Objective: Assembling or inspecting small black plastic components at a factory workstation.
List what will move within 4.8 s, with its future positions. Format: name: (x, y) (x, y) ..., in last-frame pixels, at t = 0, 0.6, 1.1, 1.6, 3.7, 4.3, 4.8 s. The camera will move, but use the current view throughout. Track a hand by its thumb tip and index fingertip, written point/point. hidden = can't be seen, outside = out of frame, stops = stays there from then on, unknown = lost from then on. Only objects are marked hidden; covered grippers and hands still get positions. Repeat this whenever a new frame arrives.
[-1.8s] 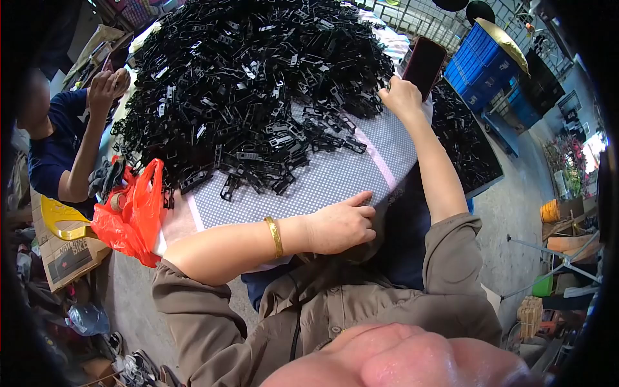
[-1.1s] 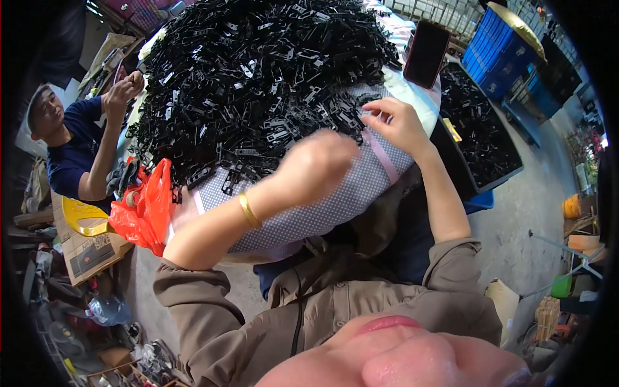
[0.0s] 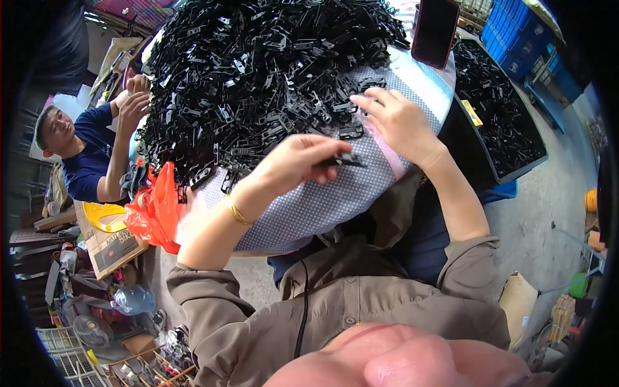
black plastic clip: (339, 160) (334, 142) (339, 132) (340, 133) (332, 142) (368, 177) (372, 206)
left hand: (334, 146)/(346, 148) (342, 153)/(349, 131) (333, 141)/(340, 120) (333, 142)/(335, 119) (333, 144)/(332, 120) (359, 186)/(375, 158) (368, 215)/(383, 207)
right hand: (371, 119)/(362, 101) (363, 140)/(364, 136) (358, 132)/(370, 131) (350, 139)/(374, 141) (350, 157)/(353, 137) (381, 78)/(381, 68) (393, 89)/(388, 76)

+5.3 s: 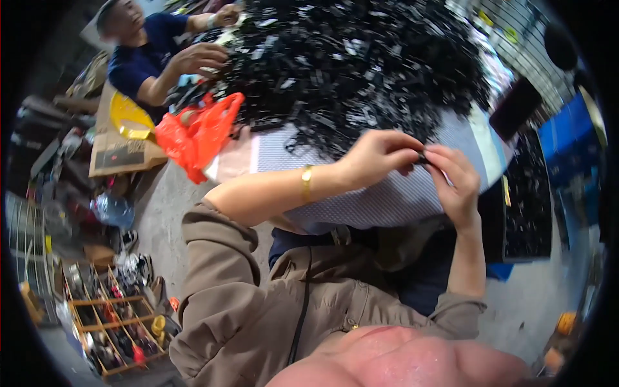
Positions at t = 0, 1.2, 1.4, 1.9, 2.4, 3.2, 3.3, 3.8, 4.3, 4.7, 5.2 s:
black plastic clip: hidden hidden hidden hidden hidden hidden hidden (392, 102) (417, 137) (418, 144) (425, 185)
left hand: (414, 157)/(420, 148) (392, 65)/(399, 57) (421, 78)/(440, 74) (403, 65)/(406, 49) (435, 99)/(443, 89) (390, 109)/(395, 95) (388, 105)/(397, 85) (395, 103)/(396, 97) (411, 137)/(417, 123) (420, 148)/(427, 137) (425, 176)/(434, 174)
right hand: (432, 165)/(432, 151) (418, 166)/(423, 161) (420, 158)/(425, 153) (423, 157)/(427, 154) (420, 158)/(426, 154) (429, 149)/(431, 148) (428, 151)/(430, 150) (434, 146)/(434, 145) (431, 145)/(435, 152) (439, 147)/(445, 158) (463, 117)/(464, 115)

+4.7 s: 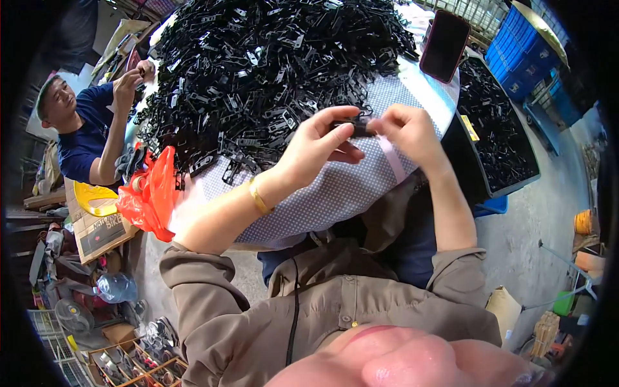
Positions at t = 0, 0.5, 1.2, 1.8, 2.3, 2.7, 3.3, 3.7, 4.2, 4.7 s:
black plastic clip: (350, 126) (373, 164) (371, 148) (363, 134) (358, 123) (355, 121) (354, 123) (357, 121) (353, 117) (372, 119)
left hand: (351, 130)/(357, 115) (368, 155)/(379, 148) (356, 134)/(372, 134) (347, 127)/(364, 123) (335, 121)/(350, 113) (336, 120)/(349, 110) (350, 122)/(349, 108) (350, 125)/(347, 104) (347, 121)/(348, 98) (361, 134)/(367, 111)
right hand: (373, 120)/(385, 127) (394, 78)/(394, 76) (394, 68)/(404, 59) (392, 75)/(386, 75) (379, 125)/(379, 123) (376, 124)/(376, 122) (378, 130)/(380, 131) (377, 131)/(380, 126) (378, 119)/(377, 109) (392, 109)/(383, 106)

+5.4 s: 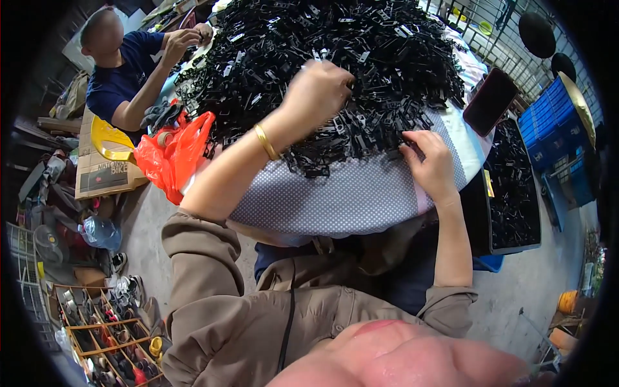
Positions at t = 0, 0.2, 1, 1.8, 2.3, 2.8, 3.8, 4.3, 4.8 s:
black plastic clip: hidden (314, 67) (392, 141) (378, 140) (388, 142) (388, 138) (391, 157) (392, 155) (397, 164)
left hand: (348, 97)/(352, 84) (314, 75)/(310, 65) (378, 127)/(390, 127) (381, 142)/(388, 133) (375, 130)/(388, 130) (369, 123)/(384, 126) (380, 150)/(391, 141) (376, 157)/(389, 141) (386, 172)/(396, 139)
right hand: (408, 147)/(410, 135) (412, 149)/(413, 134) (408, 153)/(412, 143) (397, 159)/(393, 146) (424, 89)/(419, 84) (419, 71)/(422, 68) (399, 164)/(406, 160) (396, 165)/(404, 159) (400, 171)/(411, 154)

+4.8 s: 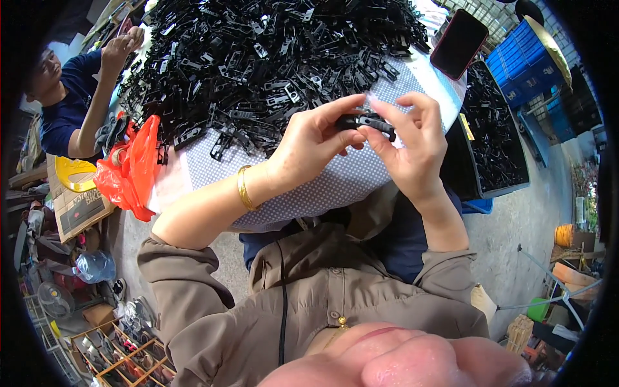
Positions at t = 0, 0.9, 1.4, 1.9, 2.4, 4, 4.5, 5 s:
black plastic clip: (366, 122) hidden hidden (380, 107) (376, 106) hidden hidden hidden
black plastic clip: hidden hidden hidden hidden hidden hidden outside (333, 93)
small metal spring: hidden (366, 115) (380, 104) hidden hidden (365, 119) (361, 117) (376, 96)
left hand: (355, 133)/(360, 95) (368, 211)/(393, 202) (367, 210)/(385, 201) (379, 125)/(381, 84) (376, 113)/(374, 99) (300, 1)/outside (292, 4)/outside (322, 68)/(337, 83)
right hand: (371, 129)/(381, 109) (373, 122)/(377, 98) (378, 109)/(381, 98) (380, 104)/(388, 101) (397, 103)/(396, 98) (368, 111)/(376, 112) (368, 108)/(372, 108) (375, 105)/(374, 100)

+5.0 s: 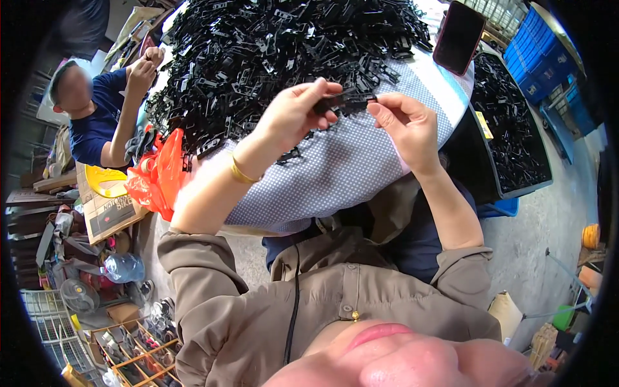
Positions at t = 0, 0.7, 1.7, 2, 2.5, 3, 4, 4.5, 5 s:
black plastic clip: (334, 102) (346, 105) (352, 113) (350, 106) (349, 117) (342, 118) hidden hidden hidden
left hand: (320, 80)/(338, 92) (325, 100)/(340, 93) (336, 105)/(350, 99) (331, 102)/(346, 97) (334, 108)/(353, 101) (349, 124)/(354, 104) (367, 223)/(397, 220) (289, 46)/(273, 37) (288, 52)/(294, 47)
right hand: (372, 109)/(371, 105) (365, 105)/(369, 104) (412, 59)/(408, 51) (406, 60)/(405, 53) (362, 115)/(366, 109) (356, 121)/(358, 114) (403, 73)/(400, 57) (393, 90)/(392, 85) (394, 103)/(386, 81)

